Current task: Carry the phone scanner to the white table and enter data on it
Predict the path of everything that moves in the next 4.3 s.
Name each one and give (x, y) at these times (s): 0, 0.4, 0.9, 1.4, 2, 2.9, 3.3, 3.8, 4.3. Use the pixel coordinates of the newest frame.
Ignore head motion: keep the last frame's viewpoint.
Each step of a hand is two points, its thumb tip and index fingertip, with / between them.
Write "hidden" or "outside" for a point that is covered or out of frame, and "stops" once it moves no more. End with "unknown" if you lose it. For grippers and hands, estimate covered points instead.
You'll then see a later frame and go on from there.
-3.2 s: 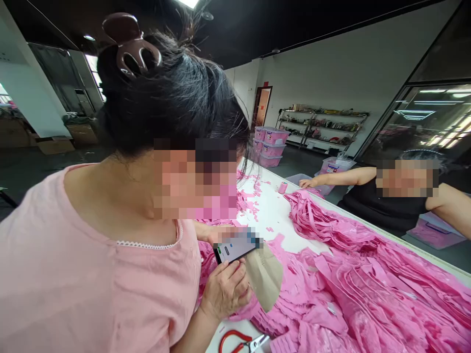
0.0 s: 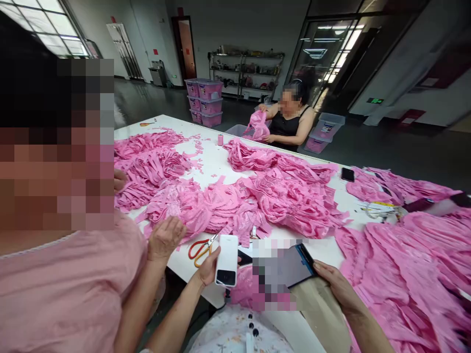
black smartphone scanner: (287, 268) (293, 300) outside outside outside hidden hidden hidden hidden
white power bank: (227, 261) (250, 303) outside outside hidden hidden hidden hidden hidden
khaki fabric piece: (322, 314) (344, 322) outside outside outside hidden hidden hidden hidden
left hand: (206, 238)/(211, 238) (237, 275)/(264, 291) outside outside unknown
right hand: (311, 263)/(302, 261) (311, 272)/(303, 279) (282, 317)/(280, 326) outside outside unknown

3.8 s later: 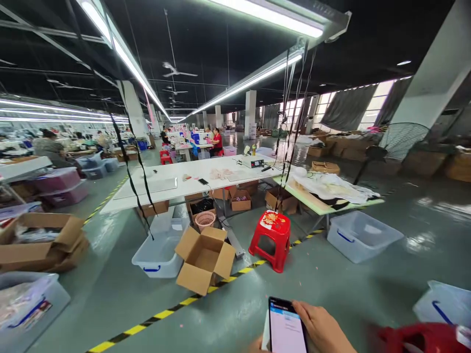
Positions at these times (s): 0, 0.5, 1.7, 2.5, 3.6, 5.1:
black smartphone scanner: (287, 333) (277, 257) (238, 200) (235, 190) (230, 177) hidden
white power bank: hidden hidden (232, 203) (230, 192) (226, 178) hidden
khaki fabric piece: (312, 344) (292, 262) (251, 207) (246, 194) (237, 179) (247, 170)
right hand: (293, 302)/(297, 325) (274, 237)/(282, 247) (243, 191)/(241, 196) (237, 184)/(236, 188) (234, 171)/(232, 175) (248, 166)/(247, 167)

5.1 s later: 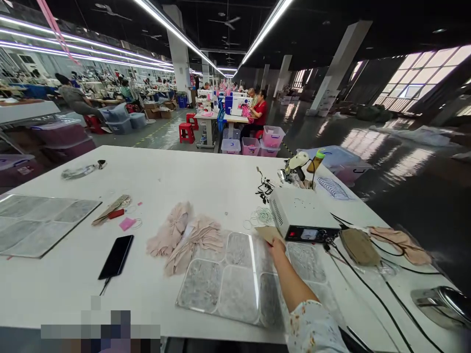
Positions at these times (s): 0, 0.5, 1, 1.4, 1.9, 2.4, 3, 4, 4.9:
black smartphone scanner: hidden hidden (175, 302) (156, 337) outside outside outside outside outside
white power bank: hidden hidden (153, 314) outside outside outside outside outside outside
right hand: (274, 236)/(273, 236) (273, 234)/(271, 234) (251, 243)/(253, 242) (168, 318)/(164, 303) outside outside outside outside outside

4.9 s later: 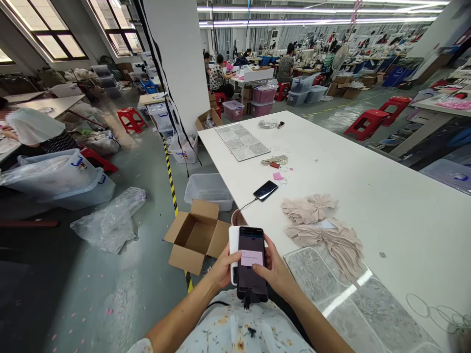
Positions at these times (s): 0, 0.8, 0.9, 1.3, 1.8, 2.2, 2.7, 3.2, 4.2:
white power bank: (234, 253) (235, 255) (236, 256) (237, 257) (236, 258) (236, 255) (240, 252) (241, 252) (244, 251)
right hand: (255, 263)/(262, 234) (267, 252)/(269, 229) (267, 246)/(268, 225) (253, 237)/(251, 228) (254, 234)/(250, 229) (264, 239)/(258, 227) (261, 243)/(261, 231) (264, 242)/(262, 230) (270, 242)/(265, 230)

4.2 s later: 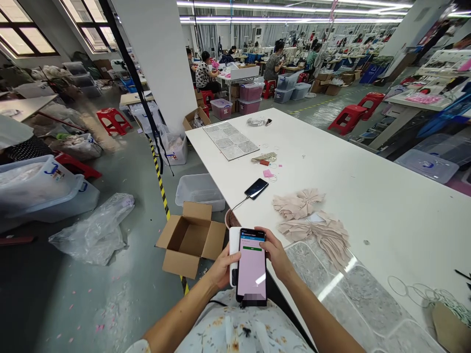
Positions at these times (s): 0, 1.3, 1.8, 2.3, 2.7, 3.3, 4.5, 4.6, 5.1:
black smartphone scanner: (252, 267) (243, 261) (243, 261) (244, 260) (243, 261) (243, 265) (243, 266) (243, 265) (242, 261)
white power bank: (235, 255) (226, 253) stops
left hand: (242, 254)/(245, 240) (232, 250)/(235, 235) (232, 250)/(236, 235) (233, 250)/(235, 233) (232, 249)/(234, 232) (232, 254)/(235, 236) (232, 255)/(235, 237) (232, 254)/(234, 236) (230, 250)/(232, 233)
right hand: (260, 243)/(255, 230) (258, 284)/(245, 273) (250, 284)/(239, 276) (270, 285)/(270, 289) (263, 289)/(253, 283) (259, 285)/(253, 284) (260, 288)/(254, 283) (259, 290)/(255, 292) (254, 298)/(244, 297)

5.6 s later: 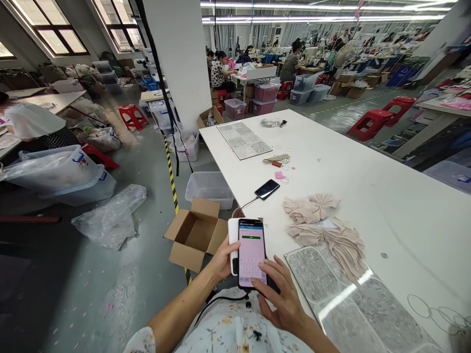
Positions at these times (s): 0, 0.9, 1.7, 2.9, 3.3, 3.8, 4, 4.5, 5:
right hand: (264, 290)/(253, 283) (271, 277)/(261, 269) (275, 278)/(264, 268) (264, 281)/(252, 273) (267, 284)/(255, 274) (266, 286)/(254, 278) (267, 287)/(255, 278) (271, 286)/(259, 276) (262, 283)/(251, 276)

